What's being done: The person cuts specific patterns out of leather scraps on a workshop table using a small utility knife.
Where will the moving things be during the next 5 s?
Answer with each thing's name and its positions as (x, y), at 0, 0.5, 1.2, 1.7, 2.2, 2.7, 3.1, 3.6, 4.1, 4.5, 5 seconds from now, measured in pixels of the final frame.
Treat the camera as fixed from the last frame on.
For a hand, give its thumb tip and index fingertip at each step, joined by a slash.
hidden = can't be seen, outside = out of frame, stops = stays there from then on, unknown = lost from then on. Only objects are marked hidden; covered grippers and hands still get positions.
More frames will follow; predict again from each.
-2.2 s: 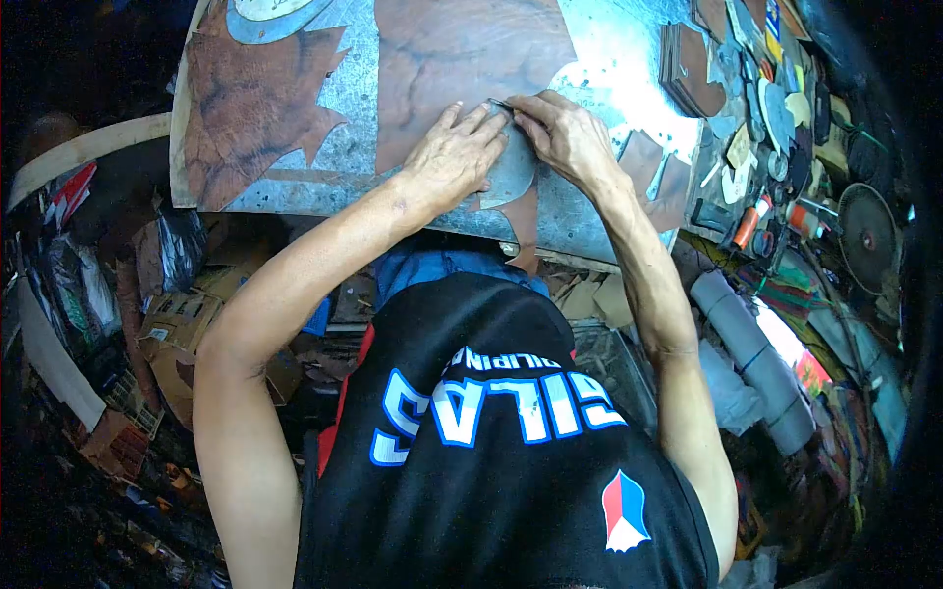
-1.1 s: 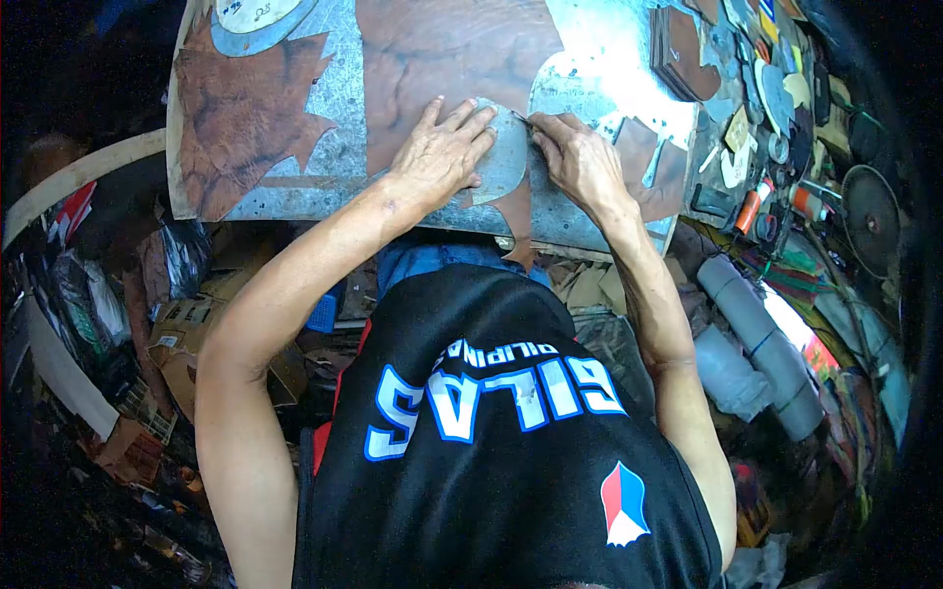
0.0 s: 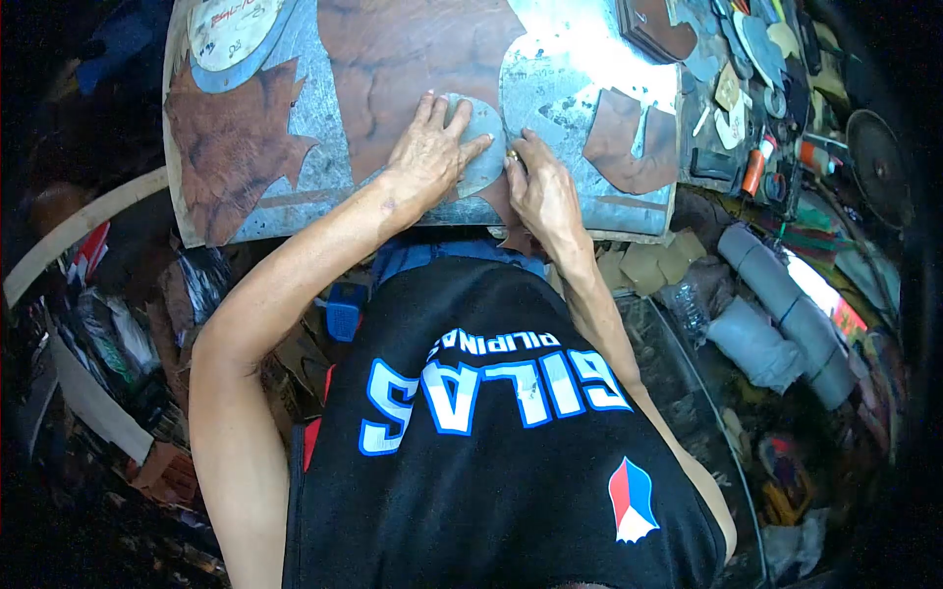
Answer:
small utility knife: (511, 152) (508, 184) (491, 197) (465, 209) (412, 241) (506, 251) (479, 173) (539, 166) (678, 151) (712, 78) (687, 149)
gray half-rounded metal template: (477, 146) (477, 146) (477, 146) (477, 146) (477, 146) (477, 146) (471, 137) (491, 127) (630, 111) (679, 21) (695, 85)
half-rounded brown leather cutout: hidden hidden hidden hidden hidden hidden hidden (484, 131) (626, 112) (660, 11) (660, 18)
long tapered leather offcut: (508, 214) (508, 214) (508, 214) (508, 214) (508, 214) (427, 267) hidden hidden hidden hidden hidden
left hand: (457, 171)/(489, 136) (463, 169)/(495, 139) (466, 176)/(502, 145) (468, 176)/(507, 149) (468, 176)/(508, 149) (467, 177)/(493, 137) (437, 190)/(464, 146) (437, 188)/(461, 136) (447, 177)/(459, 127) (447, 176)/(456, 124) (442, 156)/(446, 94)
right hand: (513, 162)/(517, 144) (511, 196)/(520, 181) (490, 206)/(507, 189) (464, 211)/(474, 210) (436, 218)/(444, 222) (495, 228)/(519, 248) (476, 171)/(509, 167) (516, 156)/(531, 158) (656, 136)/(658, 134) (702, 48)/(703, 50) (703, 118)/(705, 117)

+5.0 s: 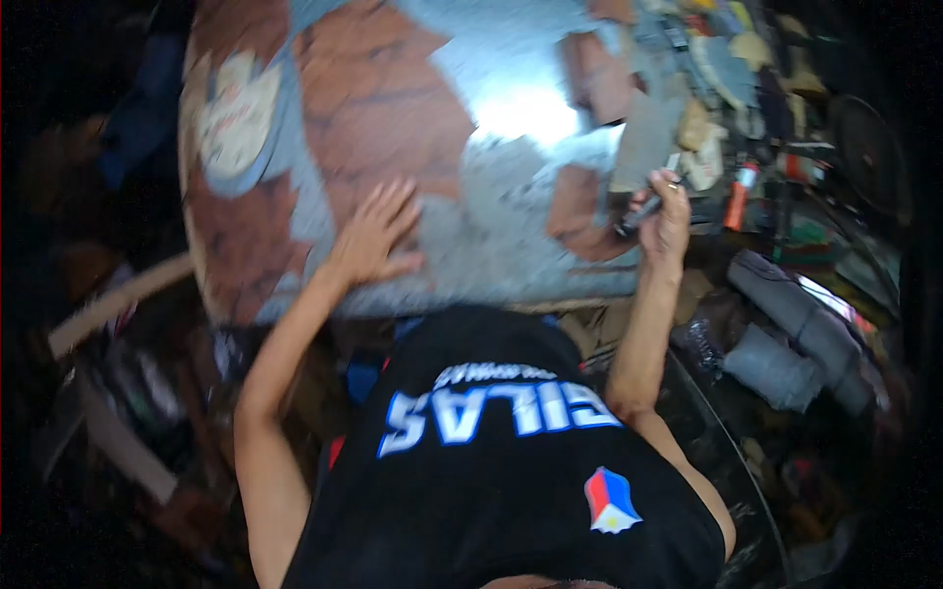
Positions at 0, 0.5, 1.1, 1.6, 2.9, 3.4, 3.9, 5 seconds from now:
small utility knife: (642, 211) (530, 293) (486, 291) (609, 283) hidden (522, 319) (535, 304) (496, 186)
gray half-rounded metal template: (645, 143) (522, 224) (464, 225) (599, 222) (585, 218) stops
gray U-shaped metal template: (498, 180) (498, 180) (498, 180) (498, 180) (472, 267) (487, 296) (461, 305) (425, 180)
large brown leather sheet: (380, 103) (380, 103) (380, 103) (386, 142) (374, 178) (371, 160) (367, 154) (353, 146)
left hand: (416, 254)/(415, 198) (447, 253)/(446, 197) (363, 253)/(337, 211) (333, 208)/(334, 190) (318, 227)/(304, 202) (320, 223)/(305, 195) (357, 237)/(343, 202) (409, 248)/(399, 199)
right hand: (655, 176)/(659, 173) (533, 258)/(536, 249) (479, 254)/(486, 244) (610, 247)/(612, 240) (479, 326)/(476, 297) (516, 310)/(506, 291) (513, 294)/(517, 283) (486, 187)/(482, 159)

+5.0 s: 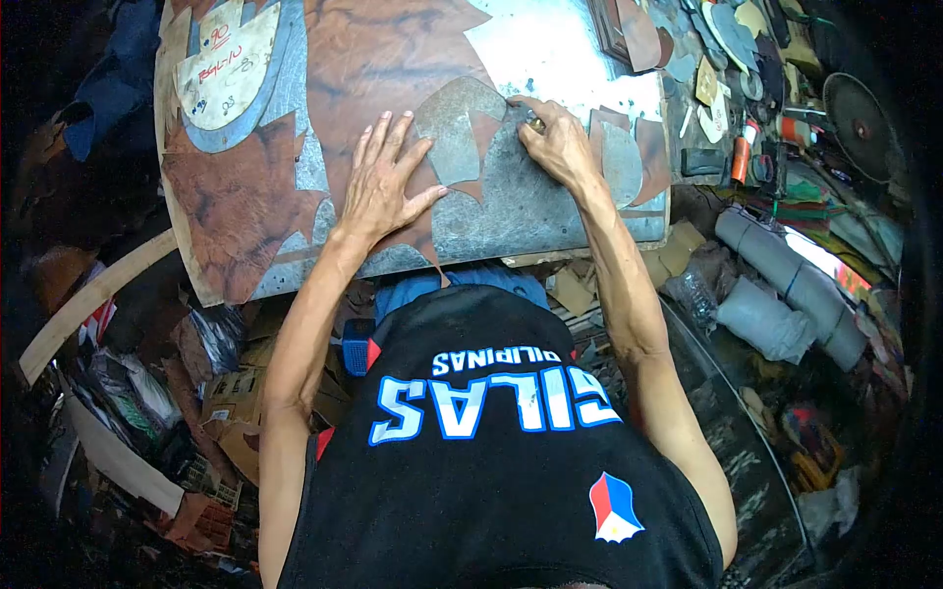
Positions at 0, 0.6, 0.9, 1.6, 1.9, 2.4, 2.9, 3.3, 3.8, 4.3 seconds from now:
small utility knife: (535, 125) (531, 125) (531, 124) (533, 124) (531, 124) (532, 126) (531, 123) (564, 126) (511, 108) (516, 112)
left hand: (442, 192)/(429, 138) (440, 186)/(422, 136) (443, 187)/(425, 136) (442, 184)/(425, 136) (440, 180)/(424, 137) (443, 181)/(425, 138) (442, 178)/(426, 136) (447, 176)/(453, 142) stops
right hand: (526, 126)/(518, 98) (523, 129)/(509, 96) (525, 128)/(509, 94) (524, 128)/(509, 93) (524, 127)/(508, 93) (523, 128)/(506, 96) (523, 125)/(510, 90) (557, 135)/(561, 109) (505, 122)/(510, 91) (512, 127)/(518, 101)

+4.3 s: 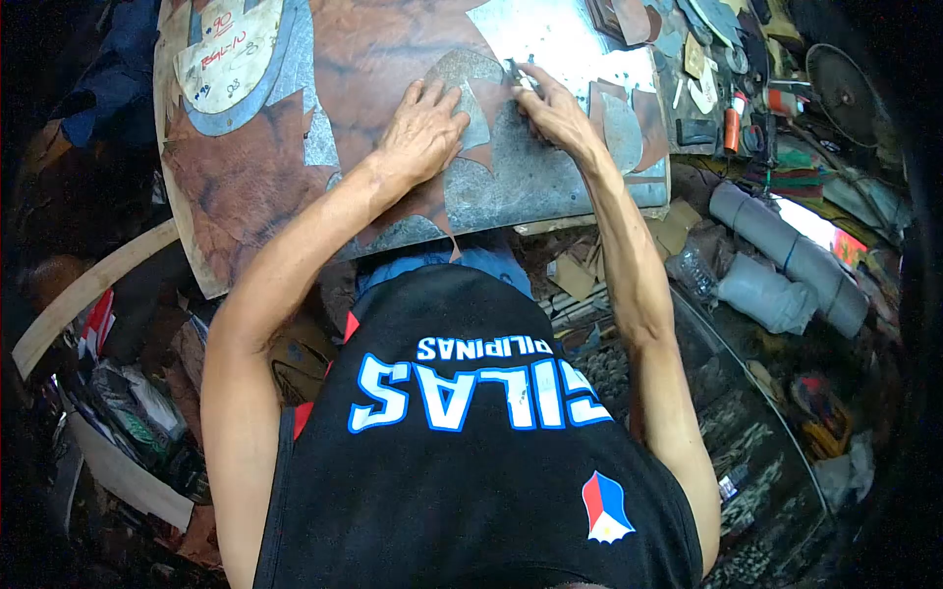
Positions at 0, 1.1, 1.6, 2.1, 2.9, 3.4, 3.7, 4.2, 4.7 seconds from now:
small utility knife: (520, 82) (438, 113) (446, 133) (460, 170) (461, 155) (467, 154) (489, 145) (499, 142) (502, 140)
left hand: (456, 142)/(460, 117) (475, 116)/(439, 110) (483, 121)/(449, 110) (505, 127)/(471, 106) (444, 143)/(443, 116) stops
right hand: (518, 96)/(521, 73) (441, 124)/(432, 104) (454, 145)/(453, 133) (467, 177)/(467, 164) (488, 152)/(472, 146) (488, 151)/(472, 145) (506, 143)/(492, 136) (519, 140)/(505, 133) (524, 136)/(511, 130)

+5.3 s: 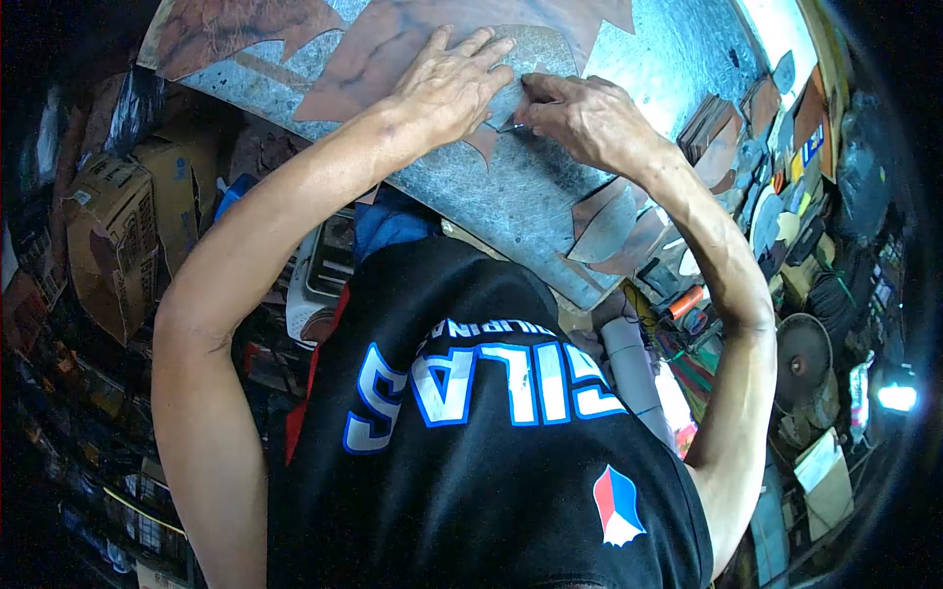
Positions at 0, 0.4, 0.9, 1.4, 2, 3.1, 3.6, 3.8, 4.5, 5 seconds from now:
small utility knife: (519, 127) (521, 118) (529, 104) (534, 84) (553, 59) (563, 76) (574, 114) (597, 160) (468, 240) (600, 44)
small jagged leather offcut: (516, 116) (516, 116) (516, 116) (516, 116) (516, 116) (516, 116) (516, 116) (516, 116) (442, 259) hidden
left hand: (480, 106)/(498, 74) (480, 103)/(498, 72) (479, 100)/(509, 62) (483, 101)/(510, 63) (484, 102)/(507, 66) (483, 101)/(521, 74) (477, 96)/(525, 79) (479, 98)/(526, 81) (483, 105)/(519, 65) (556, 133)/(550, 70)
right hand: (542, 123)/(527, 112) (544, 114)/(528, 106) (552, 101)/(534, 91) (560, 86)/(540, 76) (571, 55)/(554, 47) (580, 89)/(576, 77) (585, 133)/(588, 125) (599, 173)/(601, 152) (468, 261)/(443, 222) (608, 64)/(602, 39)

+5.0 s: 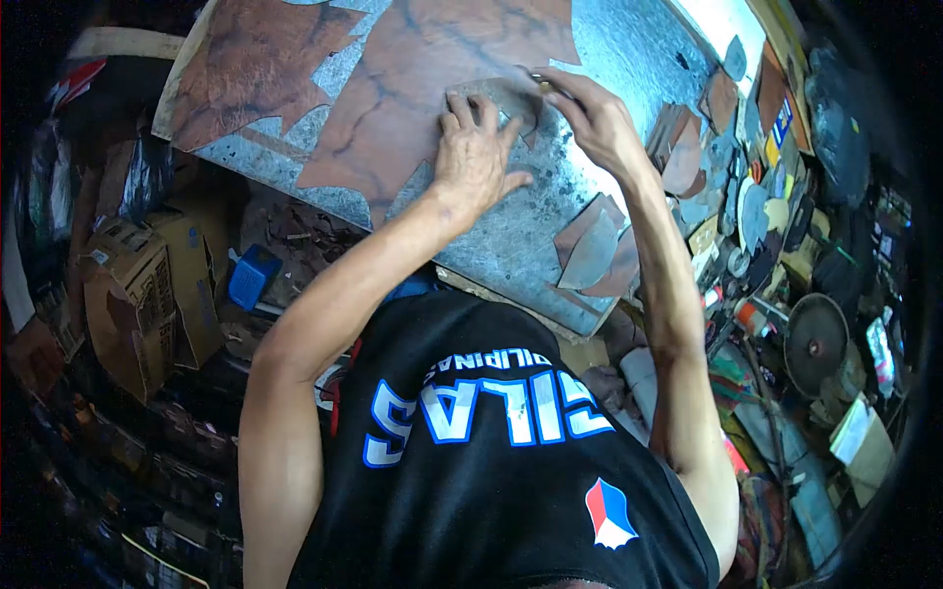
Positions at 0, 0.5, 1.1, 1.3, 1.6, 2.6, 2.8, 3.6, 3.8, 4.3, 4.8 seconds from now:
small utility knife: (542, 82) (471, 82) (466, 86) (469, 85) (493, 78) (522, 79) (528, 81) (536, 98) (537, 103) (539, 115) (545, 137)
left hand: (524, 171)/(509, 116) (518, 179)/(499, 123) (515, 181)/(494, 129) (515, 180)/(495, 127) (520, 178)/(510, 121) stops
right hand: (552, 99)/(544, 77) (484, 85)/(471, 73) (482, 92)/(468, 75) (486, 90)/(471, 73) (507, 84)/(492, 69) (537, 82)/(524, 69) (542, 84)/(531, 70) (547, 106)/(541, 85) (550, 110)/(544, 94) (552, 126)/(549, 113) (555, 148)/(554, 138)

